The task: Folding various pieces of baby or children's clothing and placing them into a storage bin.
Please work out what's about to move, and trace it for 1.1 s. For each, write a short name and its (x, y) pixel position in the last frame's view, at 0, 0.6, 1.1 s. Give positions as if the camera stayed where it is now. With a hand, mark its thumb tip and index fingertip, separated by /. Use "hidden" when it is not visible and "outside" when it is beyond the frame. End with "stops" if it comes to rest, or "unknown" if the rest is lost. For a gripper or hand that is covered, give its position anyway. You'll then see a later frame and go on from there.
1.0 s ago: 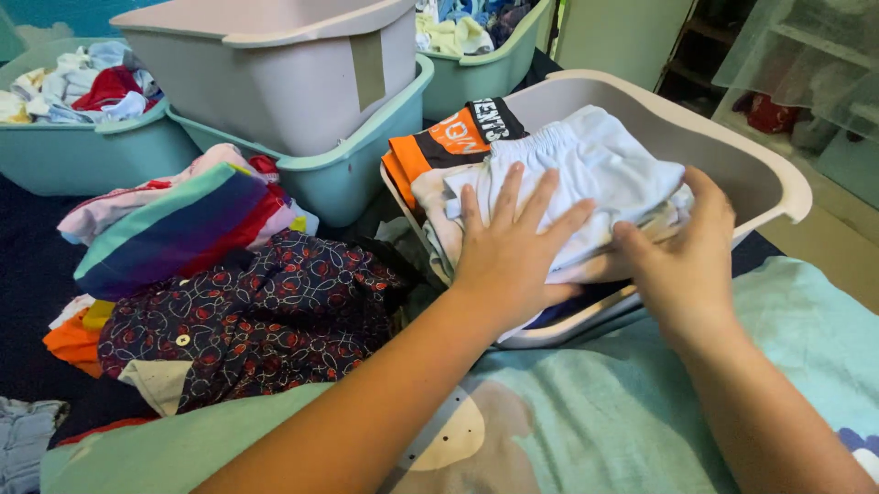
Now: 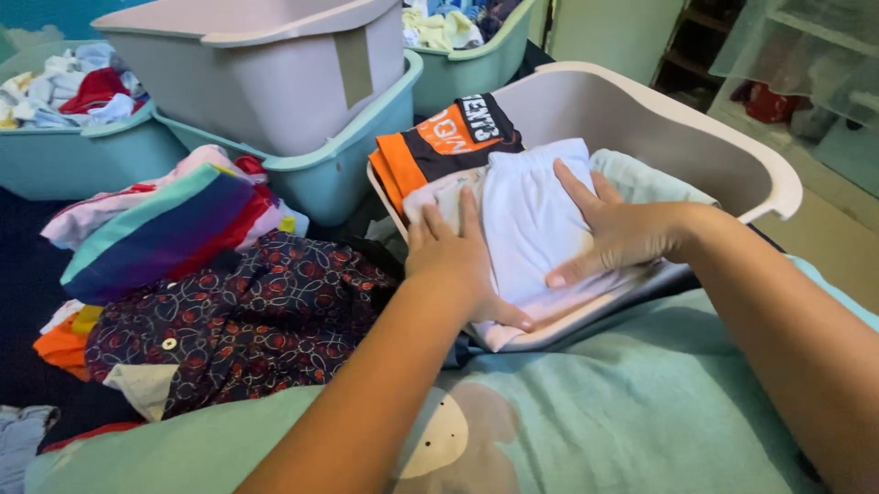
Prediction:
stack of folded white and pale clothes: (529, 240) (510, 218) (514, 238)
left hand: (521, 334)/(459, 180) (516, 291)/(436, 169) (526, 318)/(481, 175)
right hand: (548, 289)/(562, 164) (547, 279)/(553, 157) (529, 289)/(524, 163)

